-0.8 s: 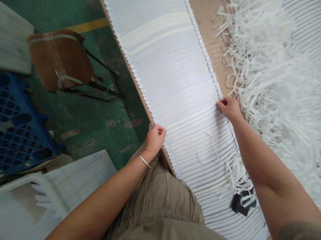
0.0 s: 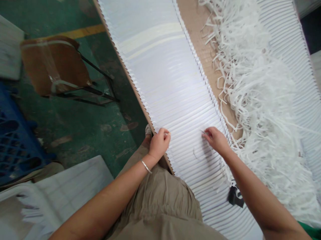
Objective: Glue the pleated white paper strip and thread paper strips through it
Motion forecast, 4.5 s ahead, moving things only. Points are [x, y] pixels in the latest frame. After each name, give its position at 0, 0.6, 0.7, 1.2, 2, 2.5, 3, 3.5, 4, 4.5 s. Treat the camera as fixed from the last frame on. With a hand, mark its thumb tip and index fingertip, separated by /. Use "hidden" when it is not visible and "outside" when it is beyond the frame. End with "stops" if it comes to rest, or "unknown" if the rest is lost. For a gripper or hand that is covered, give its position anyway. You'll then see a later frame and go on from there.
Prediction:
thin white paper strip: [207, 153] [193, 153] [194, 151] [186, 119] [185, 111] [185, 108] [184, 107] [185, 107] [188, 111] [188, 111]
thin white paper strip: hidden hidden hidden hidden hidden hidden hidden hidden [222, 103] [212, 146]
left hand: [168, 135]/[169, 135] [184, 149]/[184, 149] [176, 148]/[179, 148] [158, 130]/[157, 133] [159, 125]/[158, 128] [159, 125]/[158, 127] [159, 124]/[158, 127] [158, 125]/[157, 126] [160, 130]/[160, 128] [199, 145]/[202, 150]
right hand: [203, 134]/[205, 134] [186, 147]/[185, 147] [188, 145]/[190, 151] [213, 112]/[216, 115] [211, 101]/[213, 102] [209, 99]/[211, 101] [208, 100]/[210, 101] [210, 100]/[211, 99] [224, 91]/[222, 91] [209, 149]/[209, 151]

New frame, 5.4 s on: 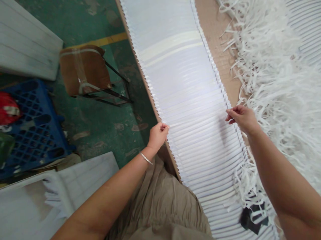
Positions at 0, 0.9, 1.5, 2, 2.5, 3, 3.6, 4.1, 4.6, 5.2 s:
thin white paper strip: hidden hidden hidden [237, 113] [245, 135] [224, 165] [192, 121] [197, 111] [198, 109] [195, 108]
left hand: [168, 128]/[168, 130] [170, 125]/[169, 128] [169, 125]/[168, 128] [168, 127]/[166, 131] [181, 134]/[182, 138] [195, 158]/[194, 164] [164, 127]/[163, 131] [167, 120]/[167, 124] stops
right hand: [224, 111]/[229, 114] [224, 104]/[226, 106] [223, 105]/[224, 106] [235, 93]/[240, 93] [244, 122]/[244, 124] [227, 168]/[229, 172] [220, 116]/[224, 121] [226, 102]/[228, 104] unknown

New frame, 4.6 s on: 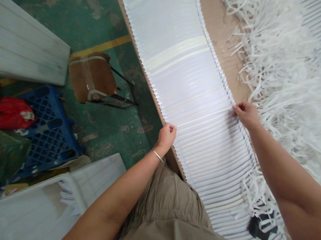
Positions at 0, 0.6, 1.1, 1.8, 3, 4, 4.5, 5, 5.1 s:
thin white paper strip: hidden hidden hidden [220, 164] [201, 113] [200, 111] stops
thin white paper strip: hidden hidden hidden hidden hidden hidden hidden [245, 115] [246, 123]
left hand: [174, 128]/[173, 131] [174, 128]/[173, 130] [174, 127]/[173, 131] [212, 157]/[217, 160] [172, 124]/[172, 126] [172, 123]/[172, 126] [172, 122]/[171, 126] [172, 129]/[172, 128] [178, 131]/[180, 130]

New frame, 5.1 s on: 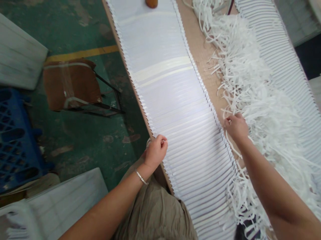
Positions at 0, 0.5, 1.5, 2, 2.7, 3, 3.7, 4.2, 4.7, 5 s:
thin white paper strip: [227, 133] [205, 160] [187, 121] [186, 119] [185, 119] [184, 119] [178, 117] hidden hidden hidden
thin white paper strip: hidden hidden hidden hidden hidden hidden [225, 109] [179, 147] [181, 121] [183, 117]
left hand: [166, 142]/[167, 142] [188, 159]/[187, 165] [158, 132]/[158, 134] [158, 130]/[158, 133] [158, 131]/[158, 133] [157, 131]/[156, 133] [146, 139]/[148, 140] [170, 148]/[170, 153] [156, 128]/[156, 132] [156, 127]/[155, 130]
right hand: [225, 121]/[225, 122] [208, 160]/[209, 163] [213, 112]/[215, 115] [211, 110]/[213, 112] [209, 109]/[210, 111] [211, 109]/[213, 109] [227, 113]/[226, 114] [183, 148]/[186, 155] [204, 116]/[208, 121] [206, 110]/[210, 114]

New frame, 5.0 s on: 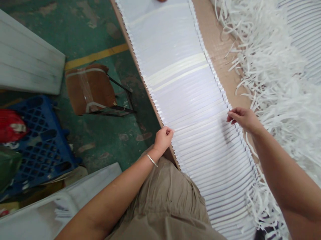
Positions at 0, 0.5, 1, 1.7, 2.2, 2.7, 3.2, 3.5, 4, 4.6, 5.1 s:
thin white paper strip: hidden hidden hidden hidden hidden [234, 143] [210, 149] [196, 130] [199, 117] [199, 115] [200, 114]
left hand: [173, 131]/[172, 135] [172, 131]/[172, 133] [172, 131]/[172, 133] [172, 131]/[172, 133] [173, 130]/[172, 133] [180, 138]/[182, 135] [189, 151]/[188, 156] [171, 137]/[170, 140] [171, 128]/[171, 131] stops
right hand: [225, 113]/[229, 117] [229, 109]/[230, 111] [228, 107]/[232, 108] [225, 106]/[228, 108] [224, 106]/[225, 107] [228, 140]/[230, 143] [216, 150]/[217, 153] [220, 126]/[225, 131] [226, 107]/[229, 110] [227, 104]/[229, 105] [227, 102]/[229, 104]

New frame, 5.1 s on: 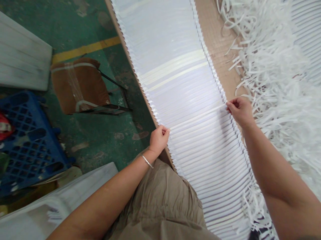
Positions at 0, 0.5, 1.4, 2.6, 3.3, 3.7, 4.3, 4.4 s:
thin white paper strip: hidden hidden [240, 92] [198, 123] [196, 114] [194, 115] stops
right hand: [227, 104]/[228, 106] [223, 104]/[224, 106] [235, 95]/[237, 94] [227, 113]/[231, 116] [224, 102]/[226, 104] [223, 102]/[224, 103] stops

